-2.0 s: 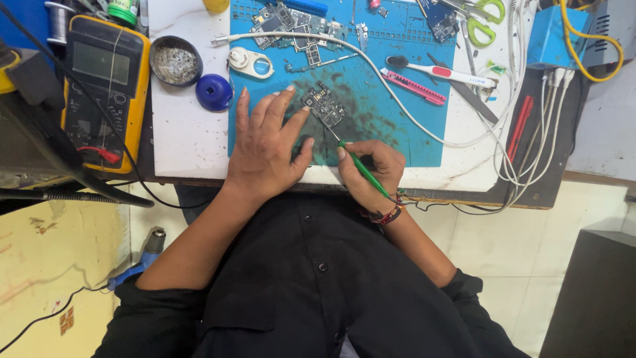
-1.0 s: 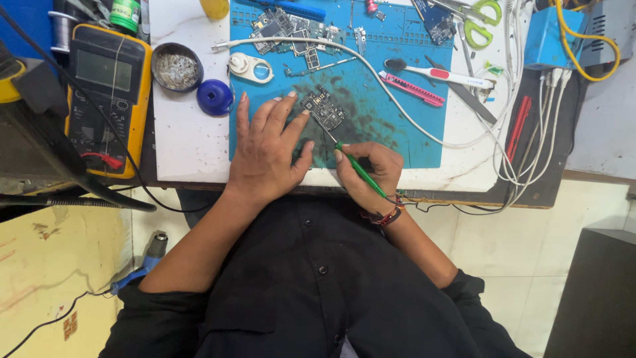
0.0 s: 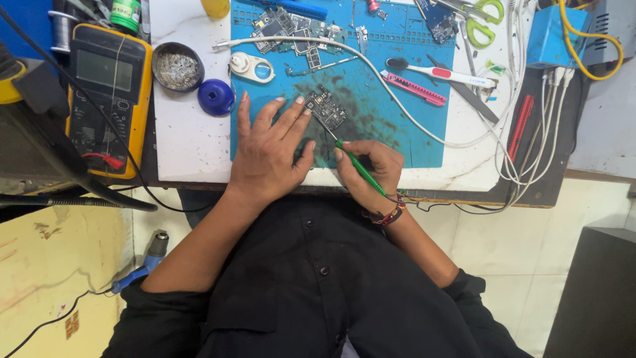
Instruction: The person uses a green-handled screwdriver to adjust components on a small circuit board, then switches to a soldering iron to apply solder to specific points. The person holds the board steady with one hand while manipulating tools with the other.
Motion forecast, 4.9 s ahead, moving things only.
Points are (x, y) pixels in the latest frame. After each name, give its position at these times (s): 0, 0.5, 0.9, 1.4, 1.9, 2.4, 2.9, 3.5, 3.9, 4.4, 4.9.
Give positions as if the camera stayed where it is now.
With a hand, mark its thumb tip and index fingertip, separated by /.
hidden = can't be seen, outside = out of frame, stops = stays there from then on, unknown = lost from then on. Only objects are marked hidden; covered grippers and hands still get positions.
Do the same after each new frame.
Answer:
green-handled tool: (352, 159) (351, 161) (352, 160) (354, 162) (354, 161) (372, 154) (374, 151) (362, 149) stops
left hand: (311, 144)/(307, 113) (311, 144)/(307, 113) (311, 144)/(307, 113) (310, 144)/(306, 113) (310, 145)/(306, 113) (324, 142)/(304, 96) (317, 138)/(334, 91) (320, 154)/(310, 133) stops
right hand: (340, 150)/(346, 145) (340, 150)/(346, 146) (341, 151)/(346, 147) (342, 151)/(347, 149) (342, 152)/(347, 148) (362, 142)/(369, 137) (366, 140)/(374, 134) (347, 138)/(352, 134) (344, 142)/(349, 138) stops

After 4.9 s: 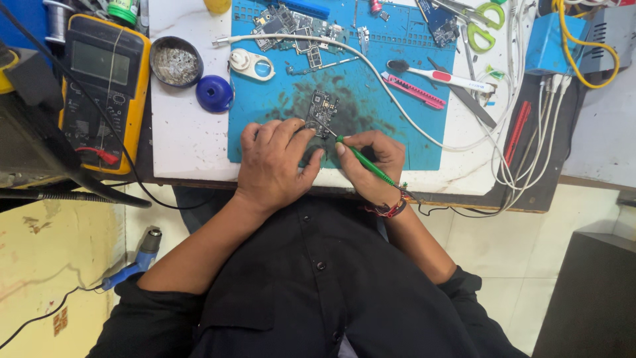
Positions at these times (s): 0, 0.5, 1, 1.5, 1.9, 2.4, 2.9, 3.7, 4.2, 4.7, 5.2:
green-handled tool: (357, 153) (356, 152) (357, 151) (356, 151) (356, 151) (355, 154) (375, 148) (403, 176) outside outside outside
left hand: (320, 154)/(311, 131) (319, 154)/(311, 131) (320, 154)/(311, 132) (319, 154)/(310, 133) (319, 154)/(311, 132) (319, 155)/(311, 132) (328, 141)/(309, 106) (318, 139)/(305, 103) (318, 140)/(304, 100) (326, 138)/(312, 99) (334, 134)/(320, 92)
right hand: (342, 145)/(347, 141) (341, 145)/(348, 141) (342, 142)/(348, 139) (342, 143)/(348, 140) (342, 145)/(348, 140) (342, 146)/(347, 144) (363, 139)/(371, 134) (380, 154)/(384, 151) outside outside outside

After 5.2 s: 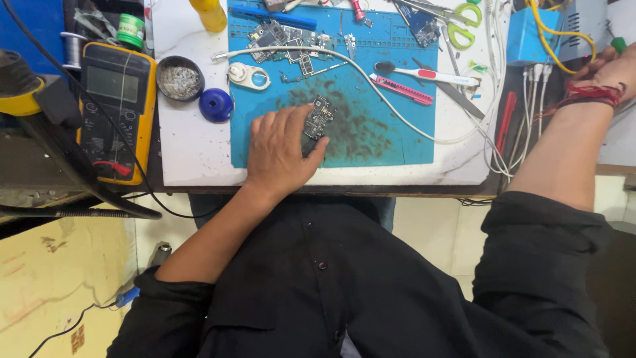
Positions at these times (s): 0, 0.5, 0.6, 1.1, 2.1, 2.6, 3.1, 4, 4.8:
green-handled tool: (619, 46) (624, 50) (621, 49) (623, 58) (623, 58) hidden hidden hidden hidden
round blue solder wick spool: (216, 104) (216, 104) (216, 104) (216, 104) (220, 107) (196, 173) (166, 204) (290, 131) (292, 130)
black soldering iron: hidden hidden hidden hidden hidden hidden (290, 59) (359, 156) (354, 162)
left hand: (330, 136)/(314, 97) (329, 136)/(313, 97) (329, 136)/(312, 97) (324, 139)/(307, 101) (236, 117)/(206, 97) (221, 182)/(171, 168) (206, 205)/(144, 213) (297, 142)/(294, 115) (299, 143)/(295, 114)
right hand: outside outside/(624, 29) outside/(617, 34) outside/(606, 19) (326, 146)/(328, 130) unknown

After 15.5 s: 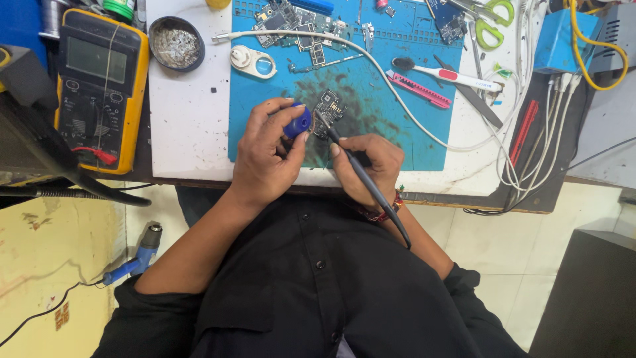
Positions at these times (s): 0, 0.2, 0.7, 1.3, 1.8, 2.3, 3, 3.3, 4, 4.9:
small black circuit board: (326, 113) (326, 113) (326, 113) (324, 111) (323, 113) (316, 110) (312, 98) stops
round blue solder wick spool: (297, 122) (297, 122) (298, 122) (277, 107) (277, 107) (278, 108) (276, 109) (289, 115) stops
black soldering iron: (354, 161) (354, 161) (353, 160) (354, 128) (346, 130) (349, 125) (336, 111) (365, 150) (357, 160) (356, 160)
left hand: (305, 137)/(301, 110) (304, 137)/(301, 110) (304, 137)/(300, 110) (289, 121)/(274, 90) (290, 119)/(275, 88) (289, 120)/(274, 88) (290, 121)/(275, 89) (295, 129)/(289, 99) (295, 132)/(291, 103) (298, 133)/(294, 105)
right hand: (336, 147)/(344, 144) (335, 146)/(344, 143) (337, 144)/(346, 141) (316, 135)/(351, 97) (318, 136)/(340, 94) (329, 127)/(340, 96) (305, 121)/(333, 81) (347, 133)/(354, 108) (342, 147)/(348, 141) (339, 146)/(346, 140)

